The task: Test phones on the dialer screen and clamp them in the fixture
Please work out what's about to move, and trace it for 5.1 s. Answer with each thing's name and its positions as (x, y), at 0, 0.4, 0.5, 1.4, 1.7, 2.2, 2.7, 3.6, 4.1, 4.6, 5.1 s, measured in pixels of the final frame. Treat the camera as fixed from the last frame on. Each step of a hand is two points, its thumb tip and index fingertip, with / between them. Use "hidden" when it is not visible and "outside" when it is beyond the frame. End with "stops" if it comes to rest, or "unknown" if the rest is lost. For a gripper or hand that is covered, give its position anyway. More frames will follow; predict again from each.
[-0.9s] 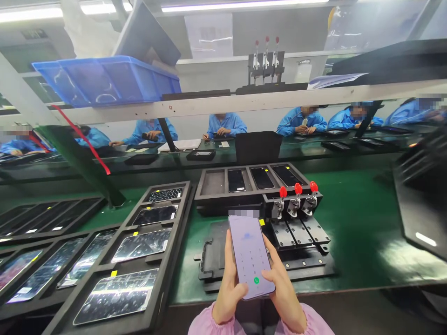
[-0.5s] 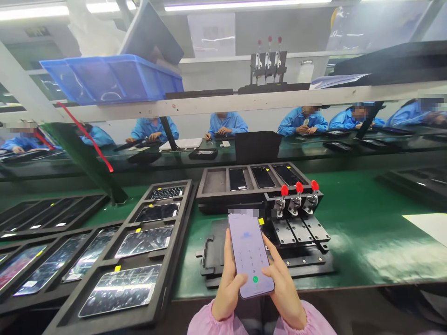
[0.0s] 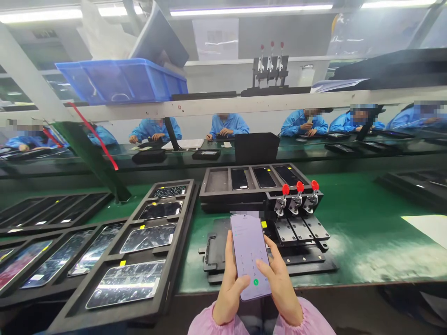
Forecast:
smartphone with lit screen: (250, 256) (250, 261) (249, 261) (247, 263) (247, 263) (245, 261) (241, 261) (231, 250) (235, 248) stops
left hand: (248, 272)/(230, 233) (254, 280)/(231, 239) (251, 277)/(228, 239) (241, 286)/(224, 238) (241, 289)/(225, 239) (239, 281)/(224, 239) (234, 274)/(221, 239) (213, 259)/(213, 243) (206, 252)/(205, 243) (206, 249)/(204, 239) (207, 249)/(204, 237)
right hand: (258, 257)/(261, 236) (254, 257)/(259, 240) (256, 258)/(259, 239) (261, 282)/(256, 235) (262, 283)/(255, 237) (257, 276)/(252, 235) (261, 293)/(250, 236) (251, 271)/(245, 227) (258, 264)/(243, 225) (254, 261)/(257, 225) (252, 257)/(255, 226)

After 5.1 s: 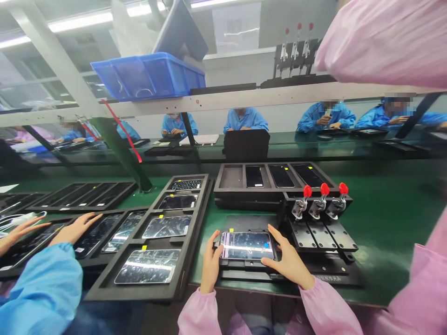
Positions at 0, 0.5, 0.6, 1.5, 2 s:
smartphone with lit screen: (247, 246) (247, 246) (247, 246) (282, 245) (273, 245)
black sliding fixture tray: (247, 255) (247, 255) (247, 255) (282, 253) (272, 252)
left hand: (219, 244)/(217, 232) (223, 244)/(217, 231) (219, 243)/(216, 230) (254, 252)/(252, 233) (239, 246)/(241, 227)
right hand: (266, 258)/(269, 227) (266, 263)/(270, 233) (270, 269)/(272, 241) (301, 191)/(300, 176) (302, 190)/(299, 178)

